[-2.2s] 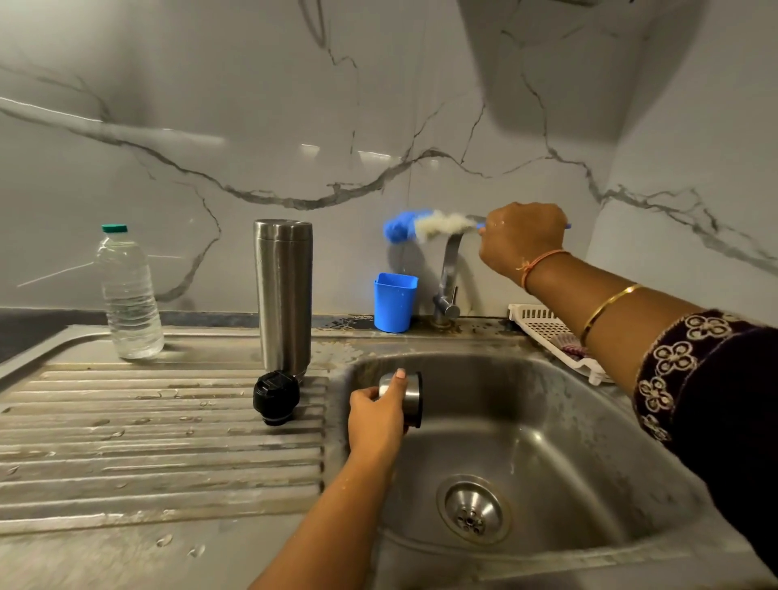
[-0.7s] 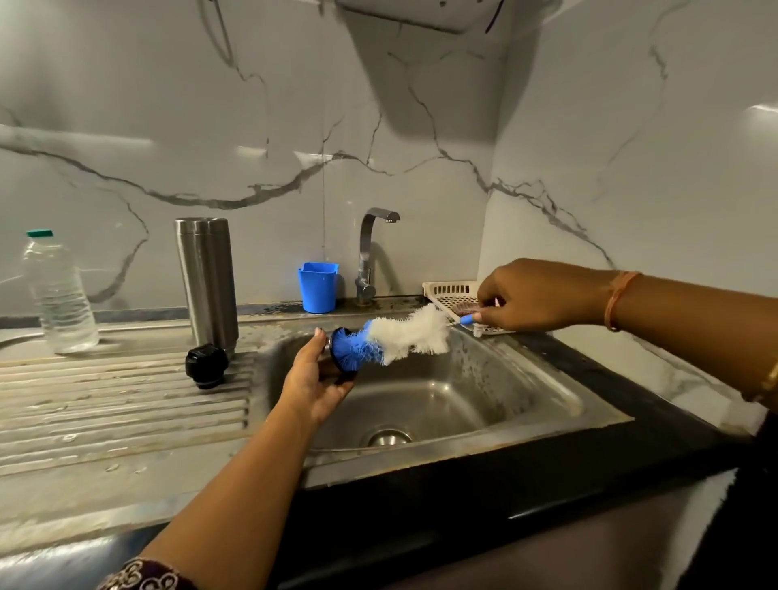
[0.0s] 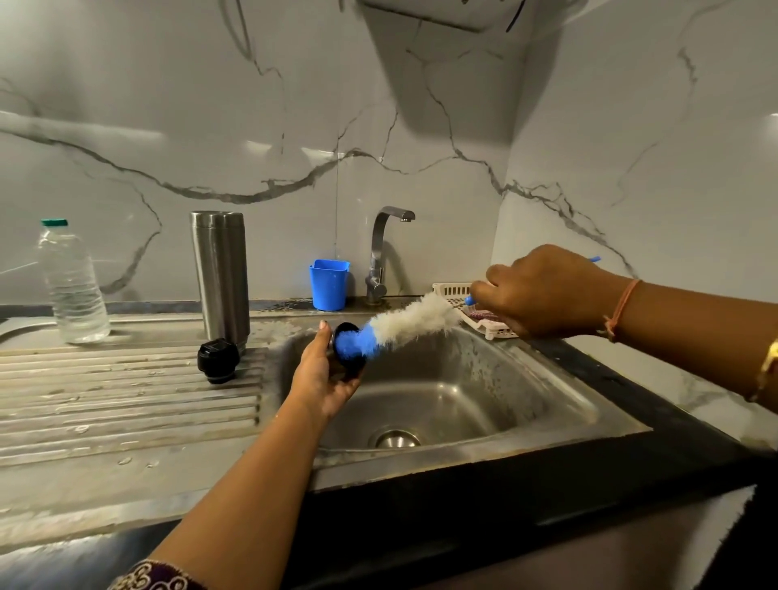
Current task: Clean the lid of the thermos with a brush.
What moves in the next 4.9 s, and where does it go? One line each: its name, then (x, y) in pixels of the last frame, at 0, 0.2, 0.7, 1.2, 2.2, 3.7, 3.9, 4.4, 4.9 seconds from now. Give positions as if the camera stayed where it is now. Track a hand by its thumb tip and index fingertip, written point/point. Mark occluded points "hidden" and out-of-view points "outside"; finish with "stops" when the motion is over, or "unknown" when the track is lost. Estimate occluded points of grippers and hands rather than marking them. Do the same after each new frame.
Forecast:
blue and white bottle brush: (440, 310) (449, 320) (449, 320) (478, 320) (437, 329) (438, 377) (438, 382) (424, 365) (426, 362)
steel thermos cup lid: (342, 347) (338, 342) (341, 344) (348, 358) (355, 349) (312, 337) (314, 342) (323, 352) (330, 350)
left hand: (332, 322)/(345, 336) (332, 318)/(350, 331) (333, 320)/(345, 332) (351, 325)/(340, 340) (340, 332)/(350, 334) (290, 343)/(308, 339) (299, 353)/(307, 349) (309, 343)/(325, 336) (313, 341)/(330, 337)
right hand: (477, 301)/(488, 295) (481, 309)/(493, 326) (482, 309)/(499, 322) (512, 303)/(547, 328) (470, 338)/(474, 343) (469, 381)/(478, 404) (471, 388)/(470, 399) (462, 379)/(451, 365) (463, 369)/(466, 385)

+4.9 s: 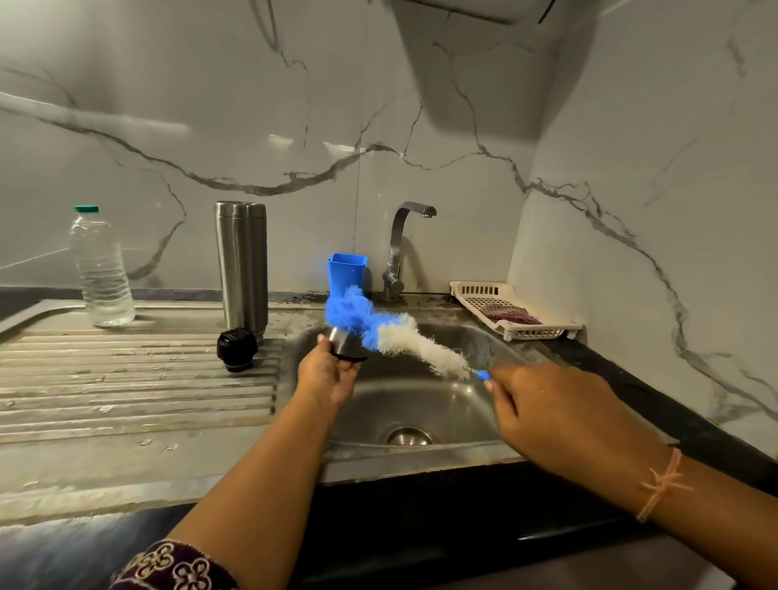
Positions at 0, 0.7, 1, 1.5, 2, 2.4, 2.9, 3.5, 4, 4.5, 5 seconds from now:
blue and white bottle brush: (445, 360) (445, 362) (439, 337) (425, 347) (451, 355) (447, 371) (445, 342) (447, 342) (442, 360) (449, 349) (483, 350)
steel thermos cup lid: (346, 344) (335, 336) (371, 344) (363, 349) (337, 345) (321, 342) (339, 337) (343, 333) (342, 342) (343, 342) (356, 337)
left hand: (330, 335)/(347, 331) (319, 335)/(331, 330) (350, 331)/(366, 329) (335, 329)/(360, 328) (338, 315)/(345, 336) (301, 323)/(340, 332) (328, 310)/(349, 330) (328, 308)/(350, 329) (333, 308)/(353, 331) (337, 310)/(354, 333) (360, 315)/(335, 328)
right hand: (483, 369)/(486, 386) (477, 378)/(480, 396) (472, 350)/(474, 369) (454, 359)/(461, 378) (487, 365)/(490, 381) (510, 406)/(510, 387) (492, 359)/(507, 345) (483, 343)/(491, 362) (477, 351)/(486, 376) (483, 345)/(498, 368) (519, 356)/(529, 384)

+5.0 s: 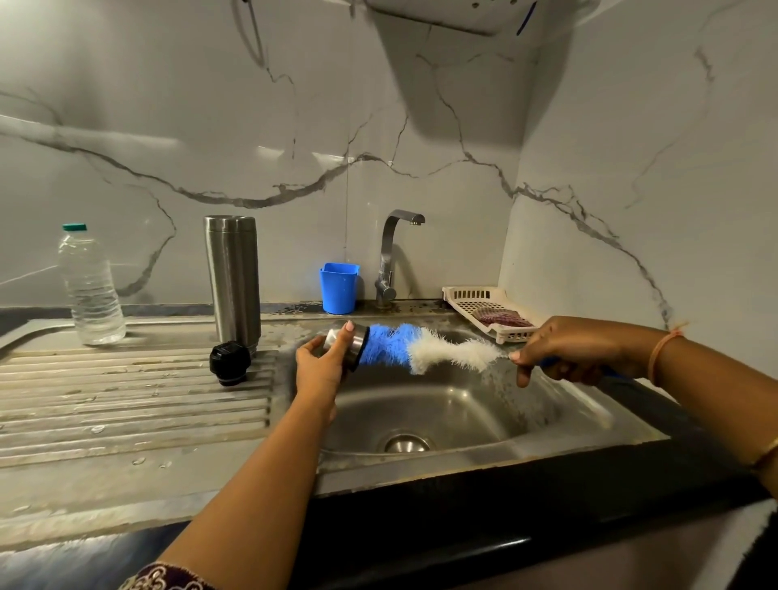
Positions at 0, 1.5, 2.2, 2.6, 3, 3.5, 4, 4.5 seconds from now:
blue and white bottle brush: (474, 354) (469, 344) (438, 321) (428, 307) (380, 233) (355, 237) (349, 242) (351, 234)
steel thermos cup lid: (349, 346) (304, 360) (230, 398) (225, 403) stops
left hand: (352, 324)/(328, 338) (331, 361)/(284, 339) (265, 395)/(216, 365) (181, 350)/(153, 352) (181, 346)/(159, 337) (190, 345)/(171, 333) stops
right hand: (510, 359)/(521, 386) (499, 351)/(524, 376) (465, 333)/(477, 348) (450, 315)/(459, 327) (395, 228)/(406, 228) (373, 213)/(388, 204) (356, 219)/(361, 212) (368, 230)/(347, 198)

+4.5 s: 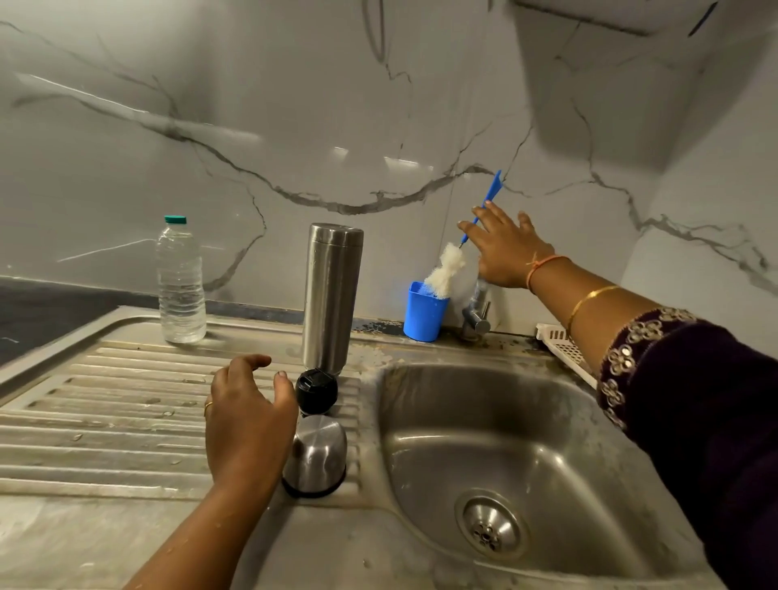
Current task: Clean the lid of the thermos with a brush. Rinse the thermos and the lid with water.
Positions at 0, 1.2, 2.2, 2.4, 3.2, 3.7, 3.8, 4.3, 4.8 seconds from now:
steel thermos body: (332, 298) (332, 298) (267, 294) (244, 315) (519, 377) (488, 380) (490, 388) (513, 391) (501, 401)
left hand: (278, 372)/(264, 355) (287, 328)/(261, 321) (296, 307)/(254, 265) (279, 323)/(234, 278) (548, 421)/(492, 340) (527, 388)/(432, 365) (523, 387)/(427, 379) (503, 395)/(465, 406) (466, 397)/(442, 419)
right hand: (483, 256)/(462, 216) (482, 409)/(480, 394) (468, 397)/(466, 381) (477, 397)/(474, 389) (544, 386)/(507, 418) (542, 383)/(518, 394) (550, 381)/(531, 398) (554, 360)/(559, 375) (538, 356)/(552, 370)

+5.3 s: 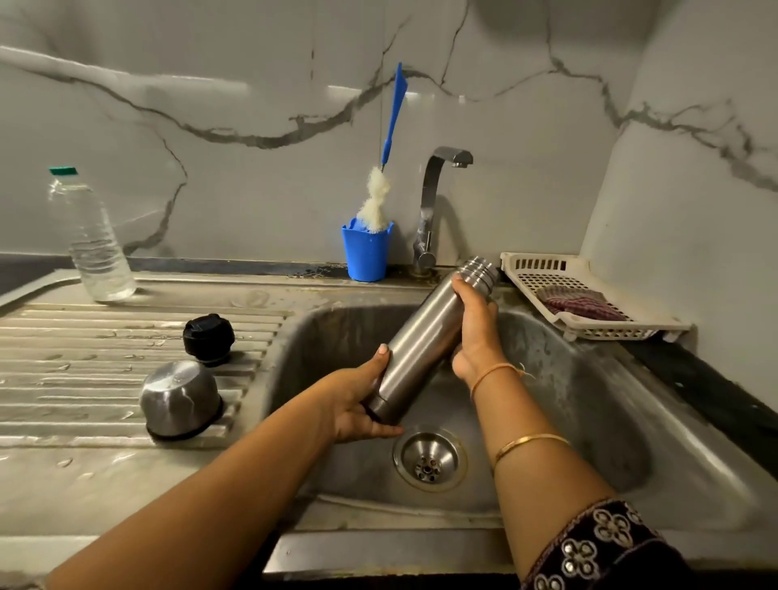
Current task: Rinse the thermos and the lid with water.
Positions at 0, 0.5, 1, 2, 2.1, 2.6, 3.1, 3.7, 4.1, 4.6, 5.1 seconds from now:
steel thermos body: (429, 339) (449, 346) (461, 324) (450, 332) (448, 332) (438, 331) (440, 345) (431, 345) (428, 327) (406, 320) (438, 320)
chrome faucet handle: (424, 257) (424, 257) (423, 242) (426, 234) (425, 236) (423, 255) stops
left hand: (395, 351)/(395, 383) (390, 321)/(387, 340) (435, 272)/(436, 238) (424, 251)/(431, 228) (425, 260)/(430, 241) (373, 325)/(379, 305) (387, 345)/(382, 322) (383, 345)/(378, 321) (388, 330)/(361, 332) (398, 293)/(351, 301) (457, 246)/(433, 253)
right hand: (447, 278)/(463, 295) (429, 296)/(470, 284) (437, 288)/(490, 264) (426, 294)/(473, 271) (424, 294)/(470, 274) (413, 298)/(446, 284) (421, 304)/(453, 295) (414, 307)/(445, 301) (430, 291)/(449, 299) (432, 312)/(428, 331) (454, 263)/(442, 258)

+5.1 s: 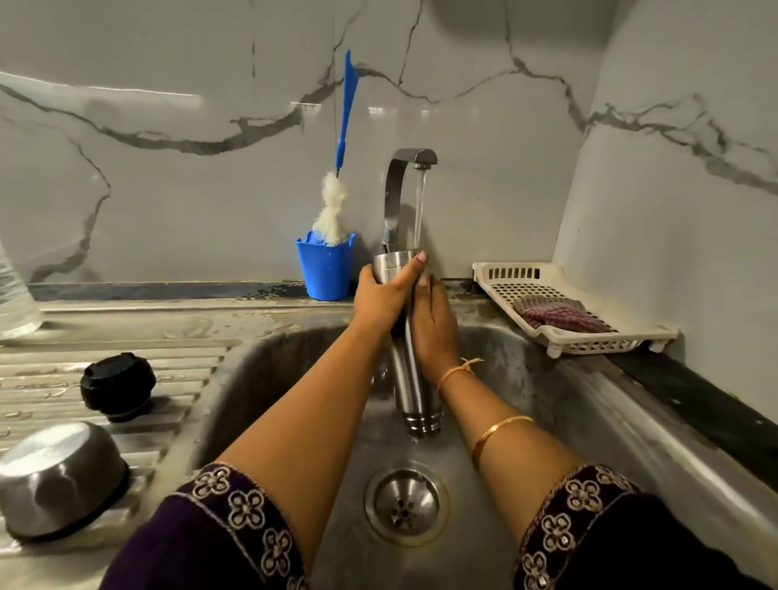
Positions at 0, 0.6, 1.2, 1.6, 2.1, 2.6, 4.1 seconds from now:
steel thermos body: (408, 341) (415, 337) (398, 313) (421, 309) (403, 294) (359, 277) (396, 361)
left hand: (426, 256)/(399, 265) (440, 263)/(437, 248) (409, 257)/(373, 275) (442, 280)/(414, 287) (424, 269)/(391, 273) (380, 245)/(329, 275) (362, 347)/(356, 367)
right hand: (424, 275)/(410, 270) (396, 322)/(427, 294) (424, 299)/(408, 330) (440, 314)/(399, 352) (431, 336)/(403, 369) (431, 308)/(412, 315) (435, 312)/(423, 333)

